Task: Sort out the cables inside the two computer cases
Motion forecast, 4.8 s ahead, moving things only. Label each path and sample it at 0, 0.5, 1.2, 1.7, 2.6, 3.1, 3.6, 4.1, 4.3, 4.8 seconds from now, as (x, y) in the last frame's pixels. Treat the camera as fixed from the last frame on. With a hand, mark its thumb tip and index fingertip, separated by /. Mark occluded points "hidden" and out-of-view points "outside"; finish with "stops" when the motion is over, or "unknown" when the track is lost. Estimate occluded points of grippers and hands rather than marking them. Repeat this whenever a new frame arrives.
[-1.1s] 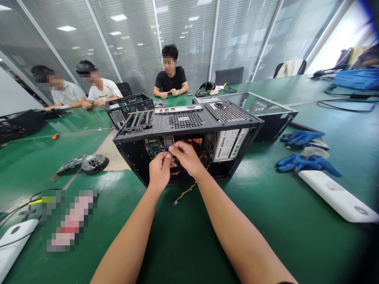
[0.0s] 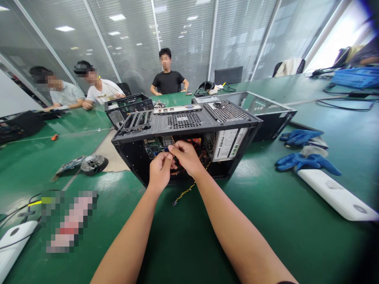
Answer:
left hand: (173, 155)/(173, 160) (174, 154)/(173, 160) (169, 155)/(169, 158) (167, 160)/(168, 162) (165, 160)/(166, 160) (164, 159)/(165, 159) (166, 159)/(167, 160) (168, 158)/(169, 162) (166, 155)/(171, 164) (168, 159)/(166, 158)

